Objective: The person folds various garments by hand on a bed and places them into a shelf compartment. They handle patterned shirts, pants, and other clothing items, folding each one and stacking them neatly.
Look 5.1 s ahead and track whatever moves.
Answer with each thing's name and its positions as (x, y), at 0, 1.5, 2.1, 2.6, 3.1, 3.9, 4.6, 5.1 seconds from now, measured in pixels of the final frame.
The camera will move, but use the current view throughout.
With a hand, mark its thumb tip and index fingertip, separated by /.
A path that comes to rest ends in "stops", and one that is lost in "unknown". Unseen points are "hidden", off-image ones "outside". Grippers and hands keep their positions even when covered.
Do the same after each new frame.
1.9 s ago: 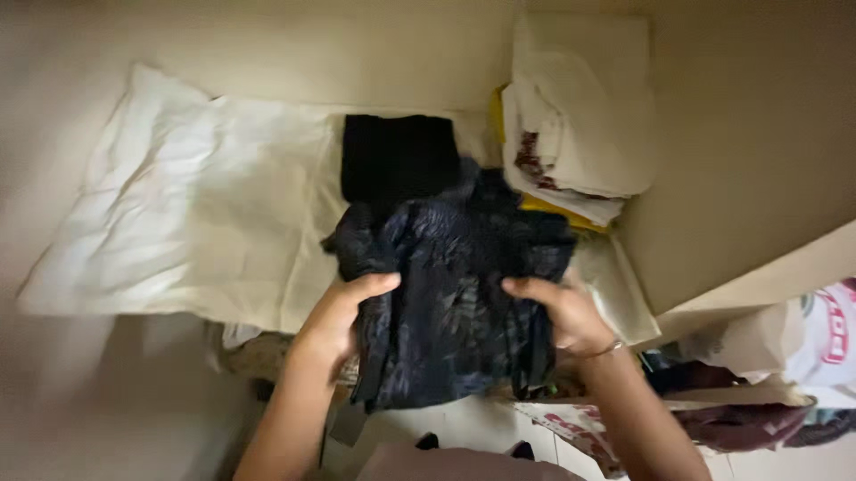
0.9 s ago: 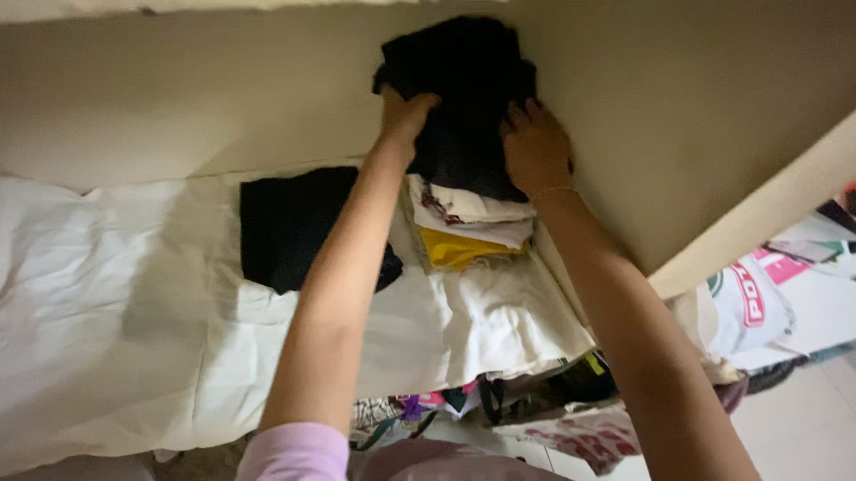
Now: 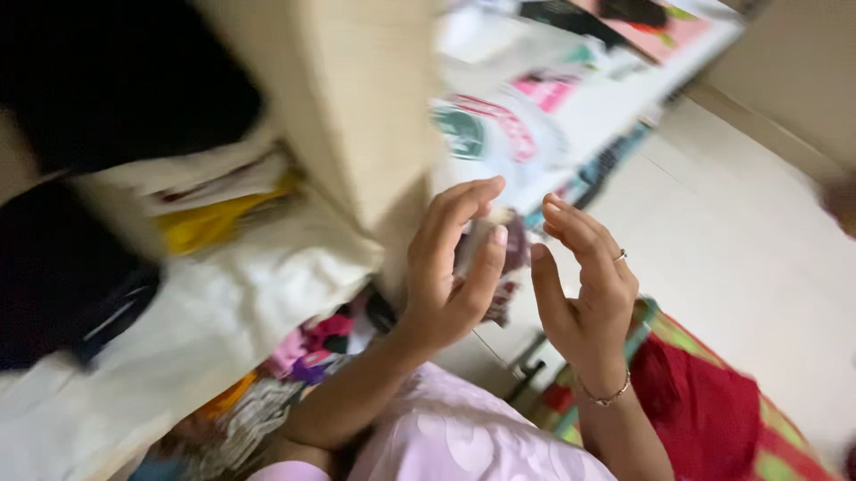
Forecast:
left hand: (497, 231)/(497, 187) outside outside outside outside outside outside/(394, 460) outside
right hand: (543, 243)/(551, 210) outside outside outside outside outside outside outside

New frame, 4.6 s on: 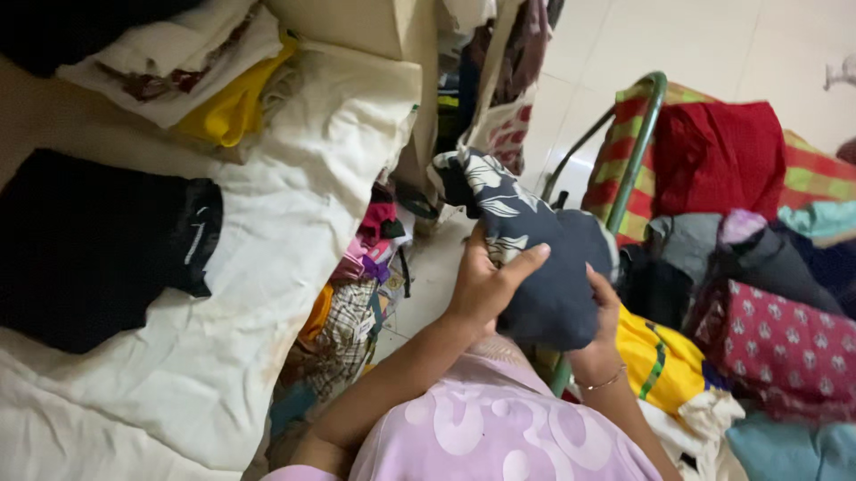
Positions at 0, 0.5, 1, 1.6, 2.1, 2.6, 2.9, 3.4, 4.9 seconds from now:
dark garment with white flowers: (538, 257) (735, 446) outside outside stops
red garment with white motifs: (786, 350) (786, 350) (786, 350) (786, 350) (787, 354) (760, 369) (730, 371) (663, 416) (695, 309)
folded grey pants: (762, 267) (762, 267) (762, 267) (762, 267) (791, 299) (807, 324) (775, 297) outside outside
left hand: (545, 248)/(529, 212) (636, 358)/(640, 329) (610, 348)/(608, 335) (728, 285)/(728, 274) (745, 291)/(774, 271) (745, 306)/(766, 303) (753, 277)/(752, 276) outside (714, 274)/(689, 274)
right hand: (593, 265)/(563, 248) outside/(725, 467) outside (745, 377)/(785, 390) (762, 311)/(824, 368) (746, 351)/(788, 395) (733, 384)/(747, 400) (664, 436)/(680, 459) (672, 296)/(711, 319)

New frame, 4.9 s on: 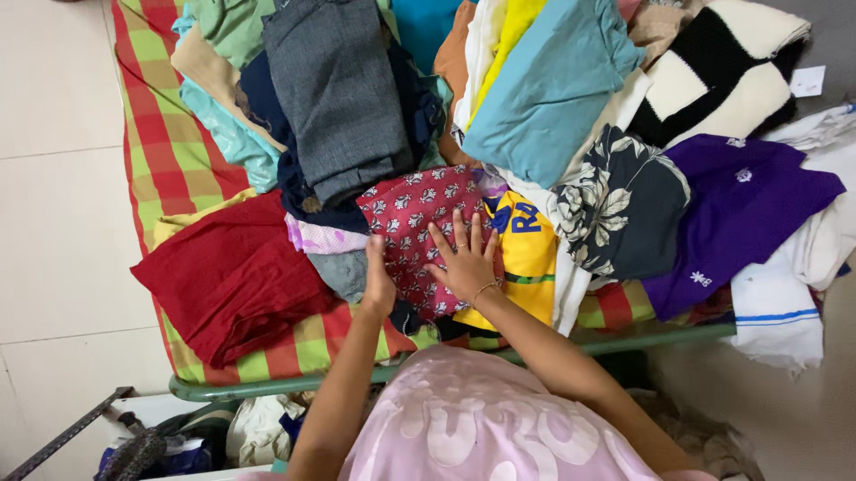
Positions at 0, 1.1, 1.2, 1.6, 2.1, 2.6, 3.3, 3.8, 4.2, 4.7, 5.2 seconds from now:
light blue and yellow clothes bundle: (551, 83) (645, 32) (640, 37) (600, 49) (596, 42) (671, 66) (566, 98) (566, 98) hidden hidden hidden
white garment with grey print: (481, 56) (558, 75) (556, 73) (505, 72) (505, 74) (551, 88) (526, 351) outside outside outside outside
left hand: (380, 240)/(377, 232) (494, 175)/(477, 149) (528, 137)/(495, 102) (531, 47)/(491, 43) (510, 89)/(489, 60) (541, 76)/(523, 62) (565, 385)/(515, 434) outside outside outside outside
right hand: (426, 270)/(430, 225) (613, 120)/(656, 82) (610, 126)/(654, 90) (572, 131)/(614, 89) (584, 107)/(624, 68) (668, 138)/(738, 117) (570, 292)/(540, 342) outside outside outside outside

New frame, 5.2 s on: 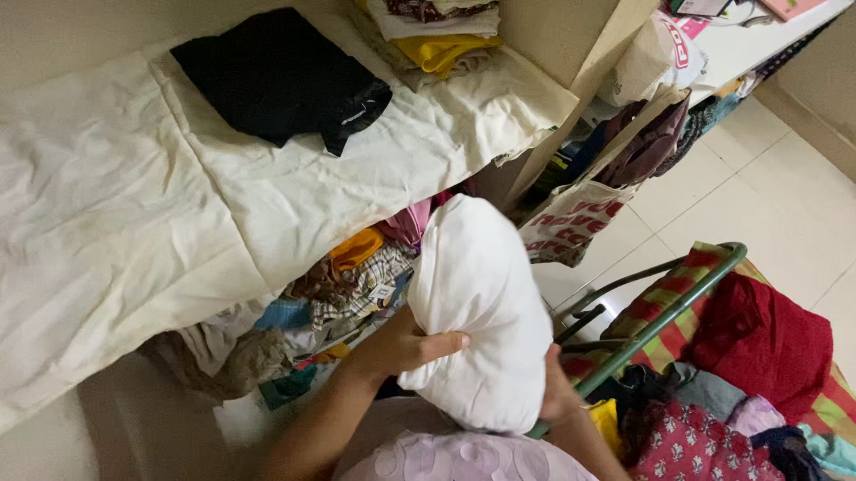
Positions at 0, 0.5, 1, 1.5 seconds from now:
white garment with grey print: (479, 314) (451, 300) (191, 223) outside
left hand: (460, 343)/(472, 300) (392, 334)/(392, 280) (108, 256)/(69, 202) outside
right hand: (528, 335)/(492, 332) (513, 327)/(500, 306) (238, 208)/(240, 193) (85, 178)/(110, 128)

